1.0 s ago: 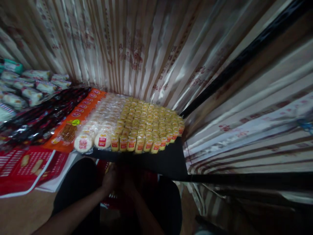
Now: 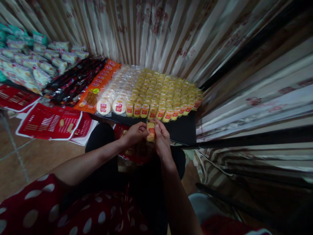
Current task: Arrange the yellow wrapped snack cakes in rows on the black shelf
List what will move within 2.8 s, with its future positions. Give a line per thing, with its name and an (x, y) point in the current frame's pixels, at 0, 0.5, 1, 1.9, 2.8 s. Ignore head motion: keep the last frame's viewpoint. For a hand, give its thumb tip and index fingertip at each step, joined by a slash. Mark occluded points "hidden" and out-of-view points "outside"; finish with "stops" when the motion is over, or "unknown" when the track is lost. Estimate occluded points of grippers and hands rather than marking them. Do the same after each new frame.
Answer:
yellow wrapped snack cake: (151, 131) (158, 125) (163, 131) (177, 122) (212, 98)
left hand: (150, 133)/(148, 130) (159, 127)/(154, 125) (156, 136)/(160, 127) (178, 125)/(175, 124) (208, 101)/(211, 96)
right hand: (156, 124)/(154, 118) (164, 130)/(163, 126) (168, 134)/(169, 130) (188, 120)/(190, 115) (184, 116)/(187, 111)

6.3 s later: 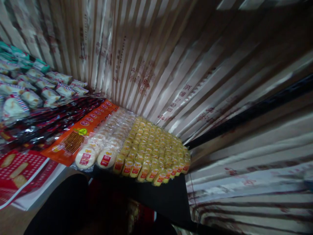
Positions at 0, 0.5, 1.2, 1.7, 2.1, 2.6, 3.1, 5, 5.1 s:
yellow wrapped snack cake: hidden hidden (111, 207) (131, 214) (150, 204) (164, 202) (183, 168) (187, 169) (187, 170)

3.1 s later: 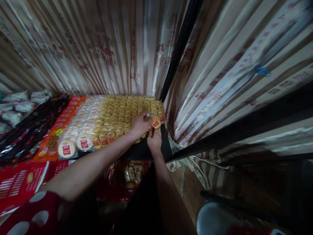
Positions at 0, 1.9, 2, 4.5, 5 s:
yellow wrapped snack cake: (149, 117) (162, 118) stops
left hand: (152, 119)/(153, 114) (134, 165)/(142, 162) (125, 174)/(134, 172) (117, 173)/(118, 172) (107, 194)/(112, 185)

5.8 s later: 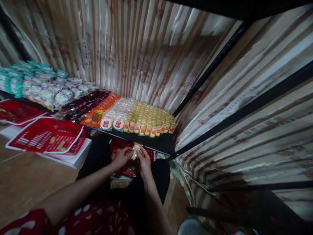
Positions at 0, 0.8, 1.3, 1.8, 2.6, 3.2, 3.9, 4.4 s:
yellow wrapped snack cake: (135, 151) (145, 140) (155, 141) (158, 141) (173, 131) stops
left hand: (132, 153)/(134, 151) (145, 134)/(144, 133) (152, 139)/(151, 136) (157, 143)/(156, 140) (173, 130)/(176, 128) (171, 129)/(172, 129) (174, 129)/(176, 126) (174, 129)/(176, 127)
right hand: (137, 151)/(138, 146) (149, 144)/(153, 136) (159, 141)/(159, 139) (160, 142)/(161, 139) (172, 138)/(173, 133) (170, 136)/(171, 132) (171, 136)/(173, 131) (168, 136)/(173, 131)

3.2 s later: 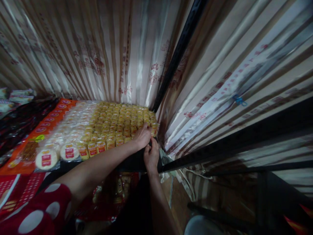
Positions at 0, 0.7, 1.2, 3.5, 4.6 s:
left hand: (149, 135)/(151, 133) (154, 132)/(156, 128) (154, 133)/(156, 129) (108, 177)/(110, 175) (103, 181)/(105, 168)

